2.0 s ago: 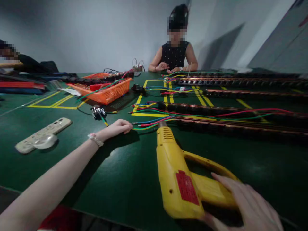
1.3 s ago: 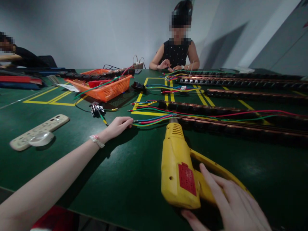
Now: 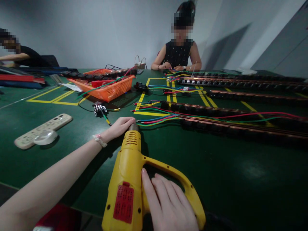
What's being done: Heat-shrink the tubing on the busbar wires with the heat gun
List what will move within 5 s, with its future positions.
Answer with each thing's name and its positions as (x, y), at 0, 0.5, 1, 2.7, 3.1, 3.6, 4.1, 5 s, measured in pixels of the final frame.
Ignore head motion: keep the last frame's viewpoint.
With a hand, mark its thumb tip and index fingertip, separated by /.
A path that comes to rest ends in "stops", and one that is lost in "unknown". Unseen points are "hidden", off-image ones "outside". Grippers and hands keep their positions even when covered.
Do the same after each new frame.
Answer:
yellow heat gun: (132, 186) (160, 183) (185, 165) (138, 187) (154, 179) (181, 170) (195, 165) hidden
right hand: (152, 201)/(145, 171) (157, 227)/(173, 173) (181, 197)/(200, 166) (166, 203)/(154, 181) (161, 211)/(170, 174) (181, 212)/(196, 169) (191, 202)/(210, 168) unknown

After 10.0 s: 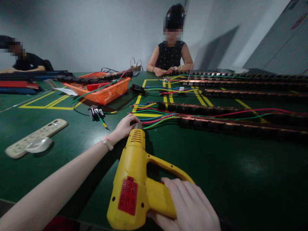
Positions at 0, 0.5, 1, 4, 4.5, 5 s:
yellow heat gun: (135, 180) (144, 165) (172, 159) hidden hidden (148, 176)
left hand: (139, 125)/(140, 124) (138, 117)/(138, 118) (140, 119)/(139, 120) (143, 120)/(141, 128) stops
right hand: (157, 209)/(165, 181) (161, 190)/(169, 171) (193, 186)/(198, 174) unknown

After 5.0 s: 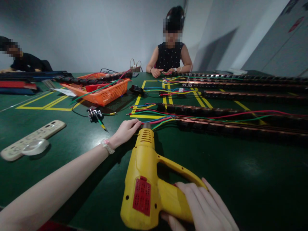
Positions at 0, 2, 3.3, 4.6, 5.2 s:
yellow heat gun: (147, 180) (146, 178) (158, 161) (132, 169) (165, 160)
bunch of coloured busbar wires: (159, 121) (159, 121) (146, 126) (154, 122) (146, 125)
left hand: (142, 122)/(138, 130) (141, 125)/(140, 130) (133, 123)/(133, 122) (133, 119)/(130, 124) (135, 123)/(133, 128)
right hand: (170, 208)/(175, 186) (171, 209)/(178, 190) (174, 197)/(181, 178) (157, 193)/(160, 175) (187, 195)/(190, 173)

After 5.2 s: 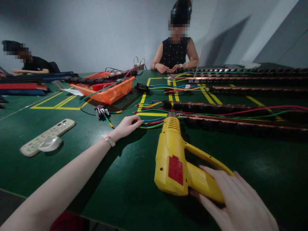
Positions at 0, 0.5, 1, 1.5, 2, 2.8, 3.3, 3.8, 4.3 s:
yellow heat gun: (176, 158) (178, 157) (157, 163) (136, 165) (137, 166) (176, 158) (179, 157) (152, 162) (138, 161)
bunch of coloured busbar wires: (154, 123) (155, 122) (168, 118) (162, 120) (162, 120) (154, 122) (156, 122) (166, 119) (161, 120)
left hand: (143, 121)/(140, 126) (142, 117)/(138, 124) (143, 117)/(138, 123) (141, 116)/(137, 122) (141, 116)/(139, 120) (141, 119)/(141, 120) stops
right hand: (202, 194)/(203, 172) (201, 196)/(209, 172) (180, 199)/(188, 177) (161, 195)/(166, 174) (163, 197)/(169, 175) (204, 197)/(208, 175) (205, 198)/(212, 178) (176, 198)/(183, 176) (163, 192)/(167, 171)

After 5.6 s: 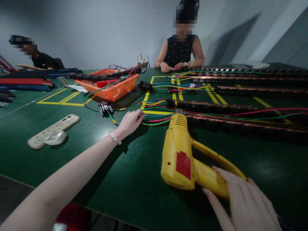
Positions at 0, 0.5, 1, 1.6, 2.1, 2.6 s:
yellow heat gun: (182, 153) (162, 155) (140, 155) (163, 155) (182, 155) (179, 160)
bunch of coloured busbar wires: (159, 119) (153, 120) (164, 118) (169, 116) (158, 119) (159, 120)
right hand: (208, 197)/(214, 174) (184, 195)/(192, 175) (163, 188)/(168, 168) (193, 192)/(194, 169) (213, 196)/(215, 173) (205, 197)/(215, 176)

